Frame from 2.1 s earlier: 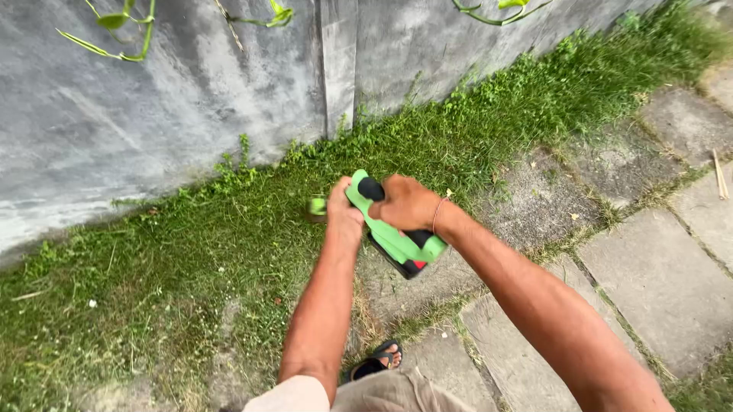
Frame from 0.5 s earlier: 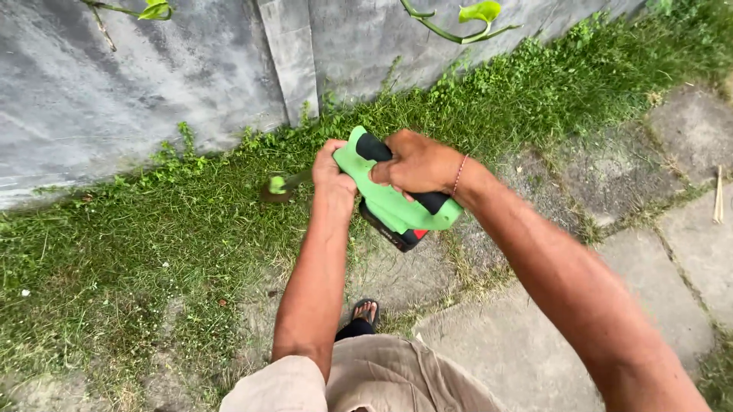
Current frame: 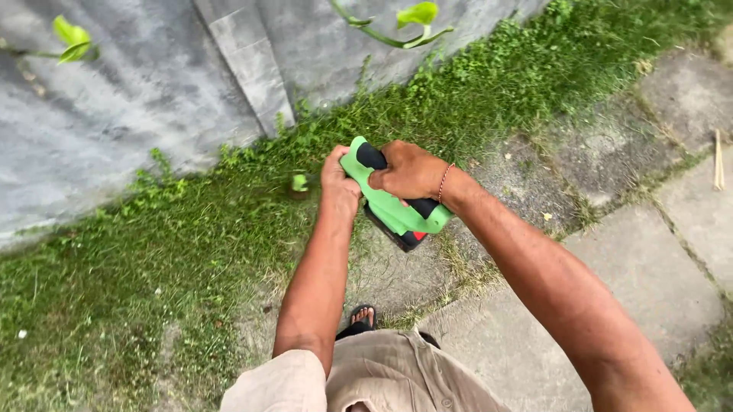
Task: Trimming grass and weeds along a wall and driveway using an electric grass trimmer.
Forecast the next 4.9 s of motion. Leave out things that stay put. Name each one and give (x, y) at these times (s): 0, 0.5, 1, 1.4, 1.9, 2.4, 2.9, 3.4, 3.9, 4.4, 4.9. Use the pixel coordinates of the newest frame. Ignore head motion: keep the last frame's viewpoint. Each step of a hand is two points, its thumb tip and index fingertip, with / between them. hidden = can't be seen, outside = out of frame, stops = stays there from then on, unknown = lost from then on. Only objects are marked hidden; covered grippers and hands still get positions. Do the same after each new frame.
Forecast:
green cordless grass trimmer: (387, 204) (409, 182) (400, 175) (420, 188) (463, 165) (447, 147) (437, 156) (465, 115) (496, 93) (517, 104) (538, 90)
left hand: (354, 150)/(354, 150) (376, 122)/(380, 124) (358, 119)/(355, 121) (385, 134)/(385, 136) (416, 105)/(424, 108) (401, 91)/(400, 94) (399, 107)/(397, 107) (426, 57)/(426, 61) (454, 50)/(450, 52) (470, 62)/(466, 64) (493, 39)/(492, 43)
right hand: (371, 185)/(389, 185) (388, 162)/(410, 161) (395, 152)/(404, 152) (416, 168)/(427, 167) (460, 142)/(475, 136) (456, 116)/(457, 113) (430, 129)/(444, 130) (455, 82)/(468, 83) (509, 58)/(510, 66) (529, 68)/(537, 70) (536, 55)/(548, 55)

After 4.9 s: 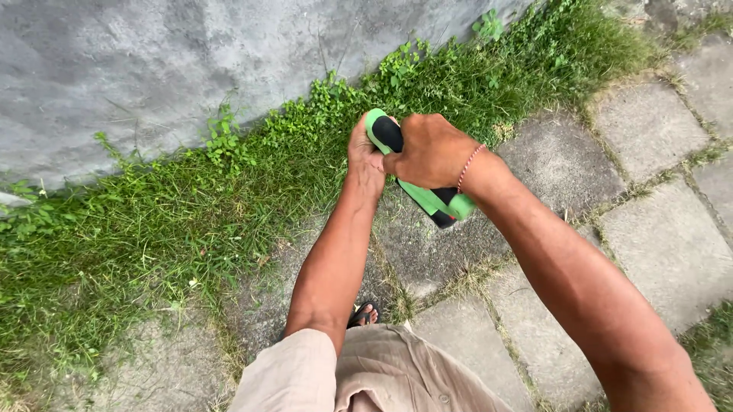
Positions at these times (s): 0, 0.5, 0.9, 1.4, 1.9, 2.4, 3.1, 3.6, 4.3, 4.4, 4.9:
green cordless grass trimmer: (415, 185) (362, 214) (319, 229) (295, 230) (293, 230) (280, 241) (242, 243) (252, 227) (308, 194) (331, 189) (457, 178)
left hand: (376, 114)/(376, 118) (332, 140)/(336, 143) (307, 165)/(303, 167) (288, 175)/(285, 180) (285, 175)/(287, 181) (273, 186)/(274, 192) (239, 191)/(245, 193) (245, 180)/(251, 183) (294, 147)/(299, 150) (311, 135)/(313, 140) (415, 117)/(406, 120)
right hand: (382, 167)/(409, 157) (334, 194)/(358, 187) (284, 218)/(309, 210) (263, 231)/(288, 222) (265, 236)/(292, 222) (257, 246)/(275, 238) (214, 251)/(232, 250) (229, 236)/(241, 228) (298, 183)/(313, 182) (317, 176)/(341, 179) (474, 148)/(487, 155)

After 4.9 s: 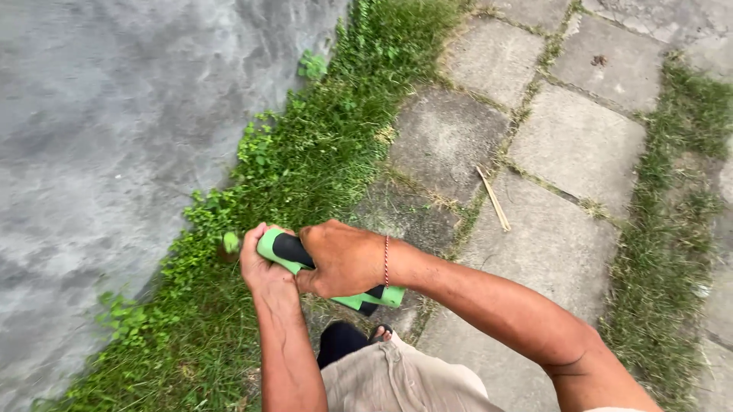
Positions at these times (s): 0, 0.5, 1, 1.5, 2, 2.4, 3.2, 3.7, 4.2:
green cordless grass trimmer: (324, 276) (397, 191) (463, 104) (502, 41) outside outside outside outside outside
left hand: (264, 226)/(258, 234) (344, 141)/(344, 150) (423, 75)/(419, 83) (455, 20)/(454, 26) outside outside outside outside outside
right hand: (296, 285)/(321, 265) (384, 176)/(400, 171) (465, 75)/(475, 76) (513, 7)/(518, 9) outside outside outside outside outside

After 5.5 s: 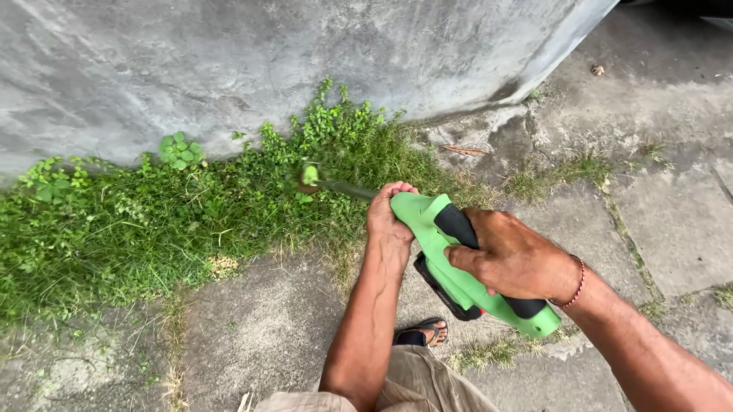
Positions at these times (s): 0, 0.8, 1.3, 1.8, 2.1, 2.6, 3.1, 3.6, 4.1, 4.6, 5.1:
green cordless grass trimmer: (449, 263) (390, 273) (387, 260) (384, 250) (395, 264) (398, 254) (383, 224) (390, 231) (389, 236) (390, 238) (390, 242)
left hand: (400, 184)/(392, 186) (356, 197)/(352, 199) unknown
right hand: (456, 253)/(460, 248) (393, 266)/(396, 266) unknown

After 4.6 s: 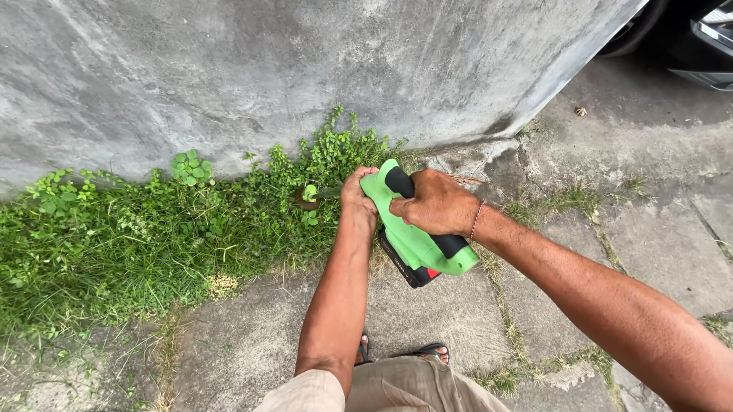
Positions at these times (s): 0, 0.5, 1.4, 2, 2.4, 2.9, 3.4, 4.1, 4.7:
green cordless grass trimmer: (407, 231) (407, 233) (401, 239) (407, 237) (396, 235) (430, 243) (467, 232) (391, 229) (446, 254)
left hand: (374, 170)/(369, 171) (377, 170)/(371, 171) (376, 178)/(368, 180) (372, 178)/(363, 181) (357, 183)/(353, 184) (402, 187)/(400, 192) (424, 168)/(429, 175) (351, 177)/(347, 176) (417, 199)/(417, 196)
right hand: (398, 210)/(414, 216) (397, 212)/(402, 215) (396, 220)/(406, 225) (398, 215)/(406, 215) (394, 213)/(400, 219) (424, 214)/(434, 229) (464, 209)/(467, 208) (390, 203)/(397, 210) (454, 227)/(458, 236)

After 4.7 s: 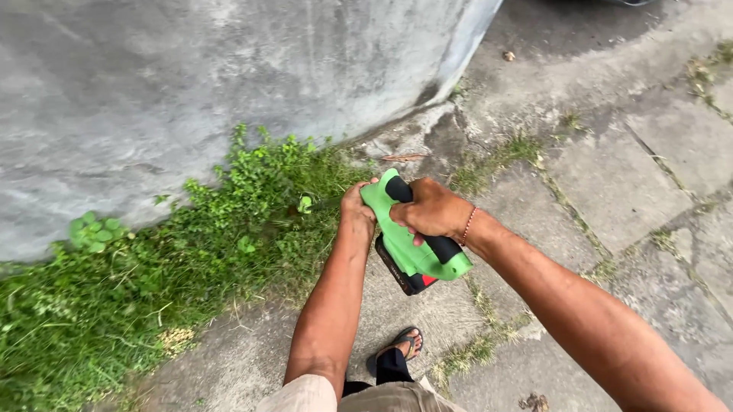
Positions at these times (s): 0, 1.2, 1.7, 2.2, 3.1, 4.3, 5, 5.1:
green cordless grass trimmer: (403, 238) (376, 228) (404, 243) (444, 244) (342, 252) (377, 226) (412, 208) (421, 204)
left hand: (369, 184)/(368, 181) (330, 176)/(327, 177) (362, 187)/(361, 189) (391, 184)/(397, 185) (296, 201)/(292, 204) (323, 176)/(319, 179) (368, 163)/(363, 168) (370, 162)/(373, 164)
right hand: (394, 218)/(401, 226) (361, 204)/(373, 212) (391, 228)/(401, 237) (416, 241)/(441, 233) (325, 243)/(335, 251) (354, 215)/(367, 217) (393, 196)/(411, 190) (402, 190)/(419, 183)

